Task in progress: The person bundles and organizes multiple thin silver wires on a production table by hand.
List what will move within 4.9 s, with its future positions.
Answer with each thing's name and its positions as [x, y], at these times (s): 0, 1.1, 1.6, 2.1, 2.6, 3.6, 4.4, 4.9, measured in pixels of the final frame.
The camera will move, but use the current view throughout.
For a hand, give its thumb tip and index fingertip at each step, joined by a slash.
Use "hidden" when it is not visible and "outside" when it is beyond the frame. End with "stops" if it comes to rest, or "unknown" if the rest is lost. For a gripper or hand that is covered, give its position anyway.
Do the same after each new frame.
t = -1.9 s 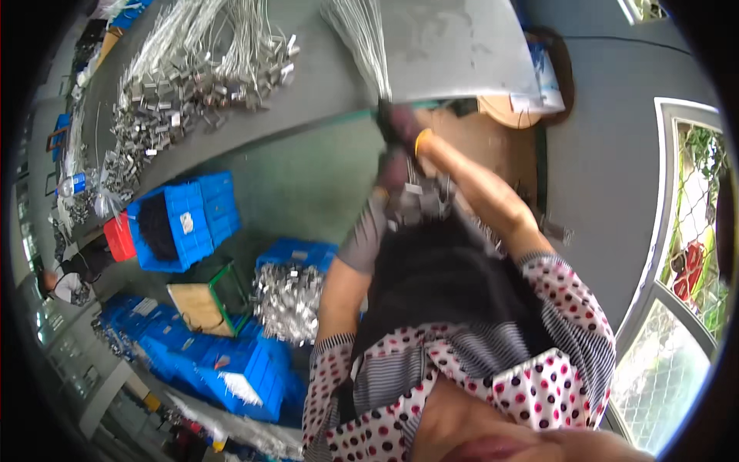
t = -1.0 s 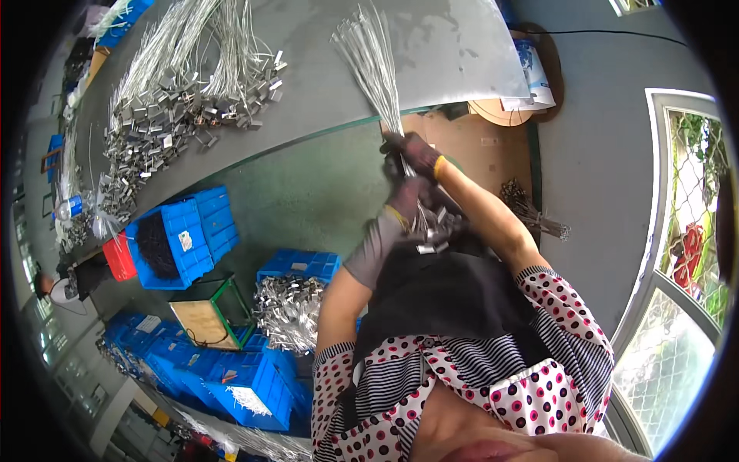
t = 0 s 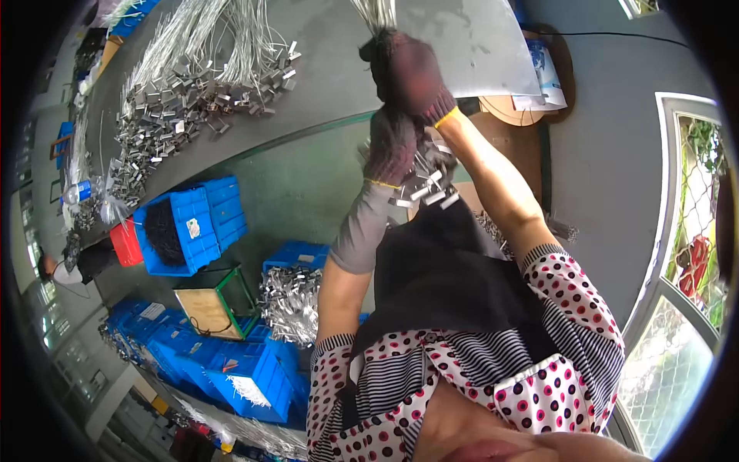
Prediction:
silver wire bundle with metal tabs: [395, 75] [412, 101] [394, 121] [409, 120] [416, 132] [393, 75] [405, 111] [413, 62]
left hand: [423, 127]/[410, 110] [436, 150]/[443, 140] [420, 162]/[417, 155] [429, 169]/[429, 159] [438, 178]/[448, 181] [415, 125]/[415, 117] [428, 162]/[431, 152] [423, 123]/[429, 103]
right hand: [382, 44]/[370, 66] [410, 78]/[395, 94] [389, 99]/[385, 120] [403, 120]/[402, 131] [404, 125]/[405, 137] [371, 68]/[365, 79] [389, 117]/[403, 117] [391, 50]/[381, 38]

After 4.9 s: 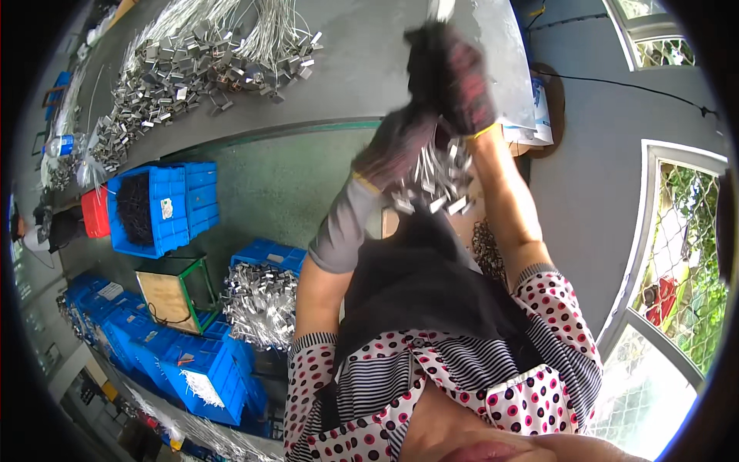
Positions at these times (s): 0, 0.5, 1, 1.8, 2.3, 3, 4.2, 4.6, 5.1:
silver wire bundle with metal tabs: [436, 75] [390, 121] [383, 147] [191, 111] [149, 83] hidden hidden hidden hidden
thin bent silver wire bundle with metal tabs: hidden hidden hidden hidden hidden [266, 310] [290, 349] [287, 342] [243, 258]
left hand: [432, 134]/[441, 116] [395, 156]/[402, 166] [403, 184]/[401, 171] [254, 267]/[251, 262] [310, 269]/[311, 271] [267, 295]/[270, 298] [285, 338]/[281, 335] [282, 333]/[277, 333] [250, 249]/[245, 250]
right hand: [422, 59]/[413, 46] [382, 102]/[370, 125] [383, 145]/[381, 158] [161, 50]/[155, 83] [102, 65]/[90, 75] [91, 69]/[96, 68] [279, 190]/[284, 191] [291, 195]/[295, 197] [248, 176]/[244, 176]

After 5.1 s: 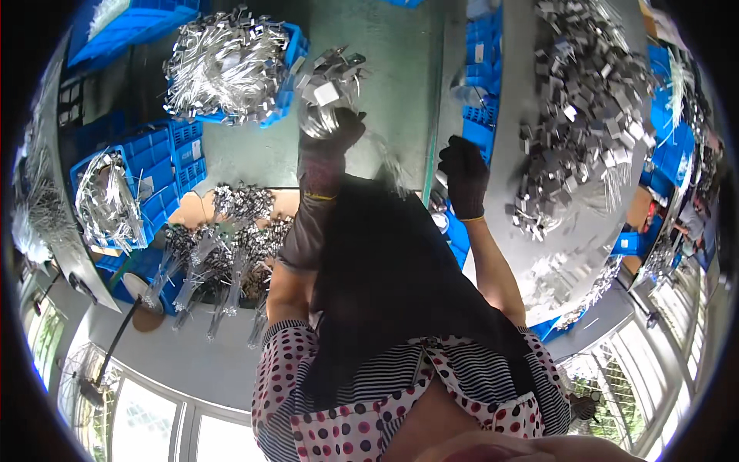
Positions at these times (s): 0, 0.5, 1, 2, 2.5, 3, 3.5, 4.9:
thin bent silver wire bundle with metal tabs: [331, 115] [409, 172] [436, 202] [327, 150] [368, 144] [338, 45] [368, 87] [333, 84]
left hand: [347, 131]/[345, 122] [424, 212]/[418, 200] [461, 265]/[469, 241] [350, 126]/[348, 82] [384, 121]/[398, 107] [281, 65]/[295, 56] [381, 77]/[381, 65] [334, 87]/[310, 56]
right hand: [446, 152]/[445, 141] [412, 199]/[422, 174] [402, 154]/[407, 136] [380, 182]/[376, 155] [429, 216]/[434, 222] [440, 141]/[436, 120] [375, 169]/[364, 159] [311, 167]/[302, 158]

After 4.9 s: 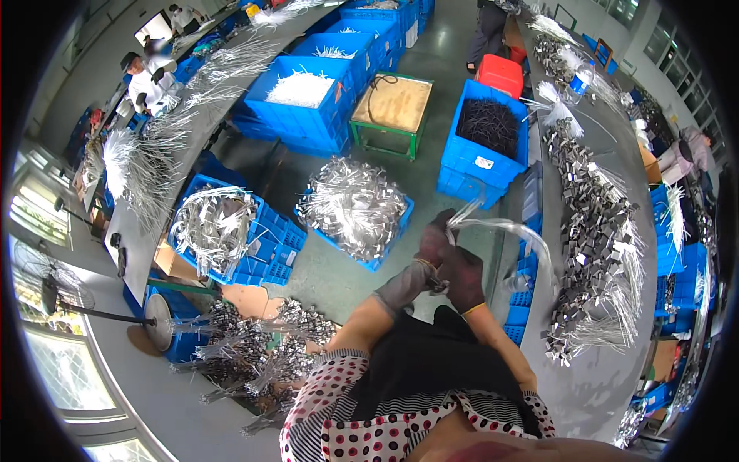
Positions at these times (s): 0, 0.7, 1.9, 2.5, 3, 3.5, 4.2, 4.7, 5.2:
thin bent silver wire bundle with metal tabs: [464, 224] [426, 214] [560, 307] [616, 343] [602, 381] [580, 360] hidden hidden hidden
left hand: [458, 231]/[450, 211] [436, 215]/[439, 203] [504, 305]/[513, 318] [518, 366]/[524, 354] [524, 383]/[532, 381] [560, 374]/[564, 371] [377, 284]/[376, 280] [379, 297]/[377, 294] [374, 302]/[373, 300]
right hand: [451, 253]/[445, 250] [457, 264]/[454, 264] [546, 279]/[538, 276] [619, 332]/[610, 329] [589, 387]/[596, 378] [569, 393]/[571, 394] [435, 253]/[434, 249] [368, 197]/[369, 200] [371, 191]/[369, 194]

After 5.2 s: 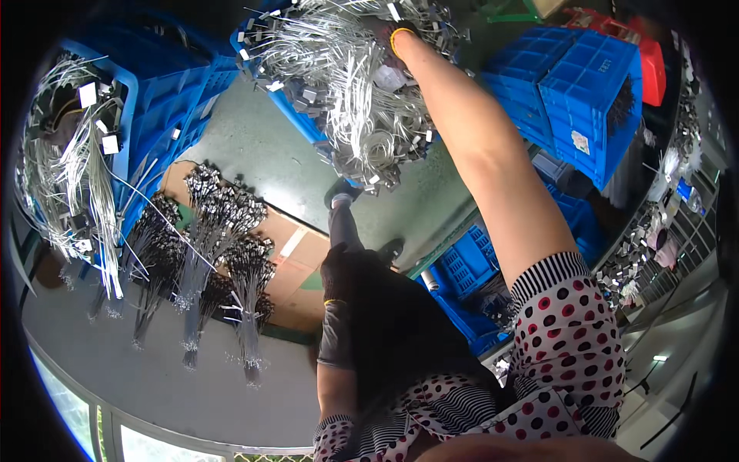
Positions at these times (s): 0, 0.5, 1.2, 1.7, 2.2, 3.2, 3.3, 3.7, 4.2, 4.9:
coiled silver wire bundle with metal tabs: [364, 64] [386, 51] [429, 46] [554, 92] [527, 181] [501, 335] [511, 336] [517, 332] [512, 343] [501, 331]
left hand: [353, 253]/[349, 244] [349, 258]/[348, 253] [385, 164]/[384, 135] [396, 138]/[390, 121] [537, 269]/[538, 221] [509, 371]/[516, 359] [510, 369]/[519, 359] [513, 375]/[524, 364] [516, 371]/[516, 361] [487, 366]/[506, 360]
right hand: [396, 19]/[388, 20] [404, 31]/[399, 31] [446, 38]/[454, 34] [568, 79]/[572, 70] [542, 203]/[543, 197] [503, 361]/[508, 353] [510, 365]/[515, 357] [509, 355]/[515, 347] [505, 388]/[509, 379] [478, 386]/[488, 381]

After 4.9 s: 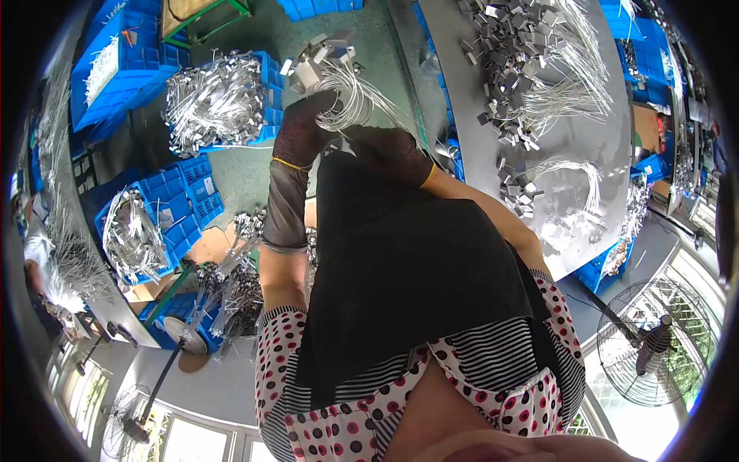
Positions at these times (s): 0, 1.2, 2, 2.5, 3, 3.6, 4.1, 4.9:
coiled silver wire bundle with metal tabs: [337, 92] [354, 108] [375, 113] [296, 113] [345, 152] [393, 126] [347, 113] [324, 63]
left hand: [343, 125]/[339, 98] [378, 121]/[363, 115] [364, 137]/[368, 115] [247, 77]/[250, 72] [358, 99]/[349, 78] [413, 88]/[420, 87] [385, 77]/[398, 73] [320, 56]/[329, 49]
right hand: [357, 150]/[349, 133] [349, 108]/[334, 82] [418, 61]/[409, 48] [347, 131]/[343, 101] [364, 173]/[360, 147] [419, 129]/[416, 127] [341, 130]/[351, 112] [327, 110]/[339, 90]

